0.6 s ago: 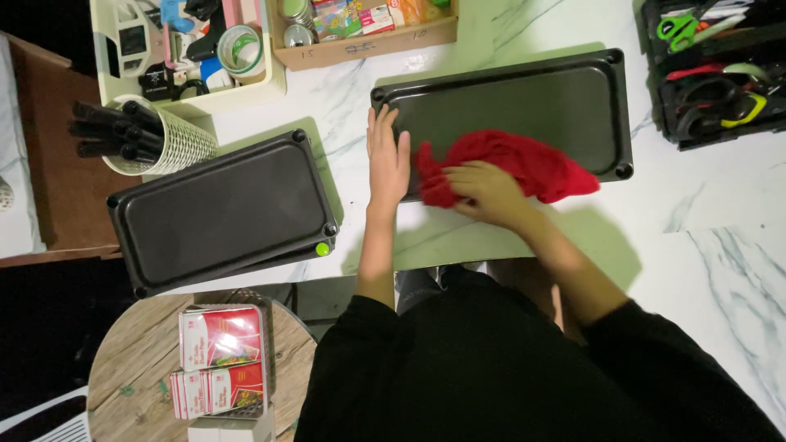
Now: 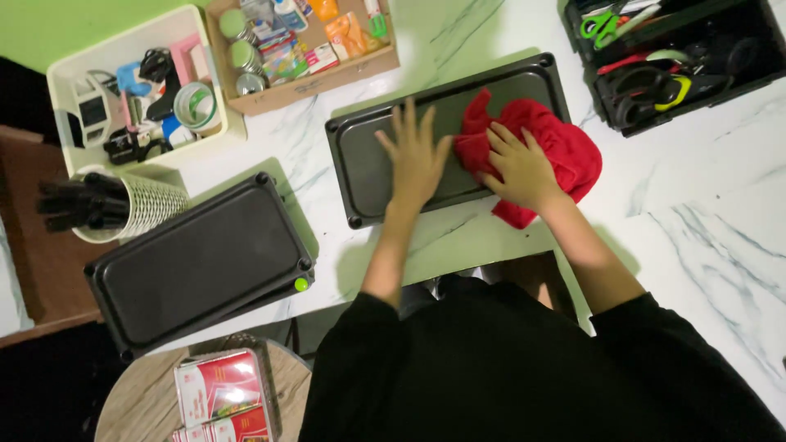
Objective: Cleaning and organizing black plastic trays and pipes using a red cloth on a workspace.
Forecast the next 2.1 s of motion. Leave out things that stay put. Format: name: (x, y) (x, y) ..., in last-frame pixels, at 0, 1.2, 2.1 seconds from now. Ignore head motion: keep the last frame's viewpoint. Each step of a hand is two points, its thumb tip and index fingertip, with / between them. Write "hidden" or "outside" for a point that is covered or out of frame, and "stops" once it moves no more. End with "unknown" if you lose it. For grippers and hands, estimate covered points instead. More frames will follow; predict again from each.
red cloth: (531, 155) (549, 119) (555, 120)
left hand: (447, 138)/(427, 112) (475, 121)/(443, 87) (483, 127)/(455, 96)
right hand: (484, 177)/(496, 160) (513, 109)/(535, 66) (537, 95)/(565, 52)

